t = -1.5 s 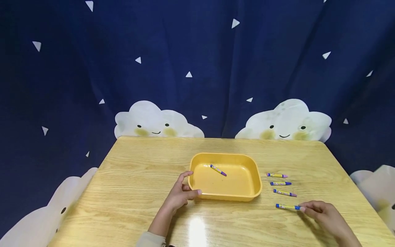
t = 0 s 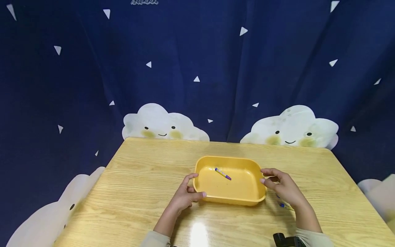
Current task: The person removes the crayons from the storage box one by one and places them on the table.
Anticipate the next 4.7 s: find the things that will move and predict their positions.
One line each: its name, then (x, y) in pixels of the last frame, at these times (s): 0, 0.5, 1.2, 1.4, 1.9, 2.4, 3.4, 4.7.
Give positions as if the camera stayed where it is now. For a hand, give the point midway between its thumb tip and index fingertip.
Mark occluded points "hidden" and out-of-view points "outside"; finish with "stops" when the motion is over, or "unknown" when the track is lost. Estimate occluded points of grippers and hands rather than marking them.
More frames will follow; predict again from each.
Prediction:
purple crayon with yellow wrapper: (223, 174) (223, 174) (223, 174) (223, 174) (223, 174) (222, 173) (223, 172) (249, 191)
right hand: (262, 174) (249, 166) (234, 173) (231, 174) (228, 178) (228, 176) (231, 176) (258, 192)

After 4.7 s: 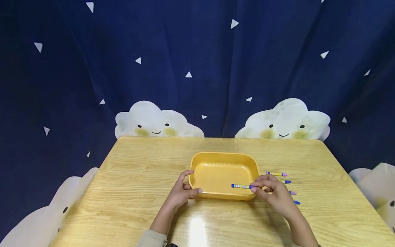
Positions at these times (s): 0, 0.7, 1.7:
purple crayon with yellow wrapper: (243, 187) (281, 202) (293, 212)
right hand: (252, 187) (292, 203) (301, 213)

